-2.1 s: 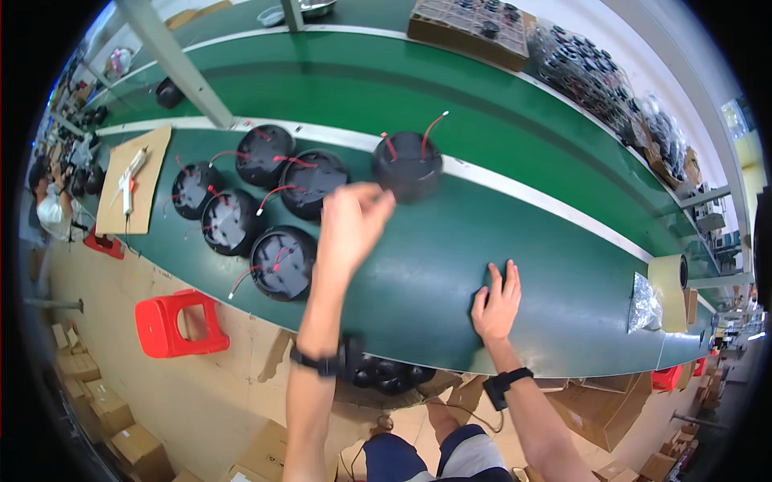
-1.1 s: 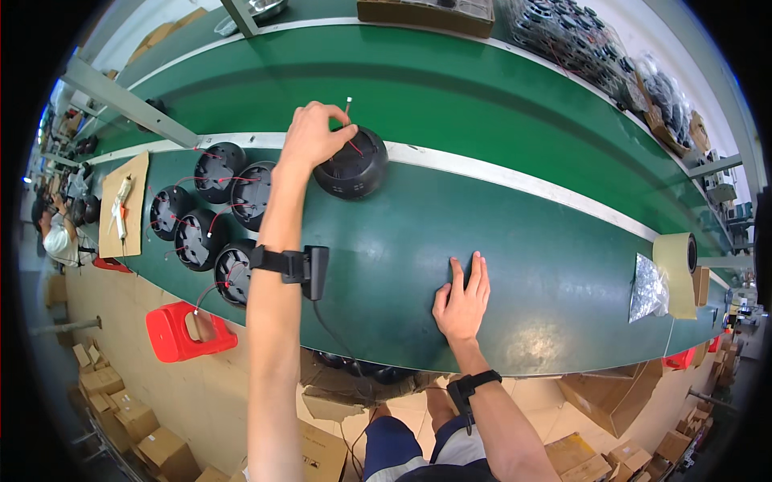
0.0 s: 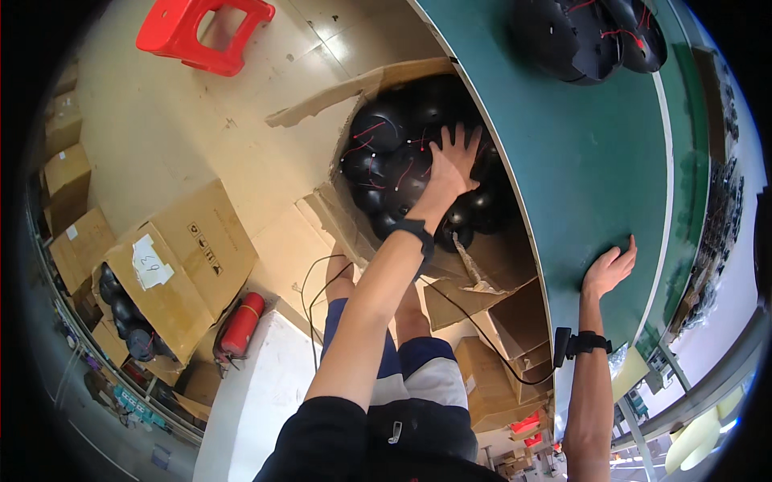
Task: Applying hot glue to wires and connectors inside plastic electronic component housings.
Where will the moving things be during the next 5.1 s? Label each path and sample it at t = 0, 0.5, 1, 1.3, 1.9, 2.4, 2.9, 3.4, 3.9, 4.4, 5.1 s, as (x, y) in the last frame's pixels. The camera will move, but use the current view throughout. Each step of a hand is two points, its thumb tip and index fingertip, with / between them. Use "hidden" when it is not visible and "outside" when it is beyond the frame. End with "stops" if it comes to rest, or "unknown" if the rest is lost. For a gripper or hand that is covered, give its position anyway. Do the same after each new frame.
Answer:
black round housing with red wires: (564, 34) (564, 34) (564, 34) (564, 34) (595, 60) (622, 332) (607, 362) (603, 377) stops
black round housing with red wires: (633, 34) (633, 34) (633, 34) (633, 34) (633, 34) (639, 38) (649, 256) (636, 342) stops
black round housing with red wires: outside outside outside outside outside outside outside outside (649, 132) (635, 338) (635, 338)
black round housing with red wires: outside outside outside outside outside outside outside outside outside outside (647, 179)
left hand: (473, 187)/(472, 133) (321, 236)/(319, 229) (363, 103)/(362, 91) (474, 220)/(485, 215) (559, 104)/(555, 1) (616, 41)/outside (634, 267)/(673, 252) (588, 62)/outside (577, 97)/(602, 29) (610, 85)/(627, 25) (611, 170)/(657, 136)
right hand: (619, 248)/(632, 236) (609, 250)/(625, 237) (601, 247)/(618, 235) (600, 246)/(618, 235) (591, 241)/(611, 231) (600, 328)/(622, 324) (590, 348)/(595, 369) (557, 341)/(573, 340) (561, 335)/(576, 334) (560, 338)/(576, 336) (560, 341)/(574, 341)

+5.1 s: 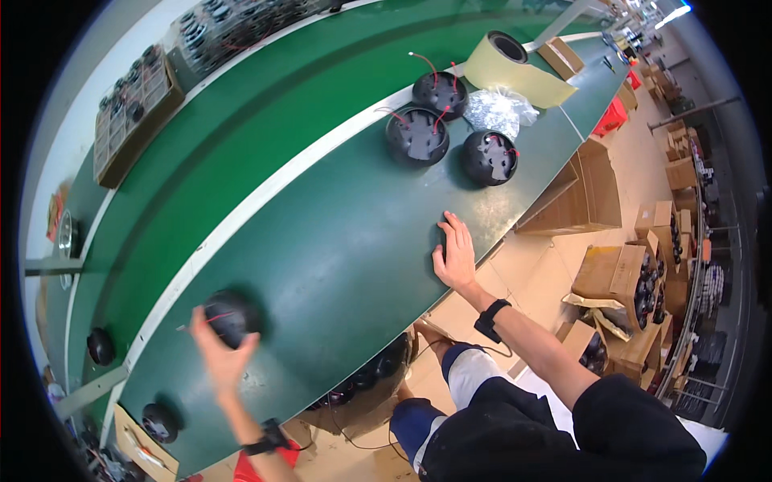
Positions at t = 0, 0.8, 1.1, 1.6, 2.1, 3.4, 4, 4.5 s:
black round housing with red wires: (229, 318) (451, 196) stops
black round housing with red wires: (160, 422) (158, 421) (154, 406) (325, 199) (355, 176) stops
black round housing with red wires: (100, 346) (100, 346) (100, 346) (100, 346) (98, 341) (180, 455) outside outside
left hand: (248, 338)/(199, 309) (171, 421)/(150, 438) (163, 412)/(140, 410) (350, 223)/(292, 173) (117, 322)/(89, 335) (232, 426)/(161, 405) outside outside
right hand: (444, 247)/(443, 223) (403, 274)/(398, 252) (396, 281)/(394, 257) (394, 289)/(393, 263) (409, 281)/(405, 257) (412, 253)/(410, 232) (329, 429)/(325, 428) (253, 476)/(255, 472)

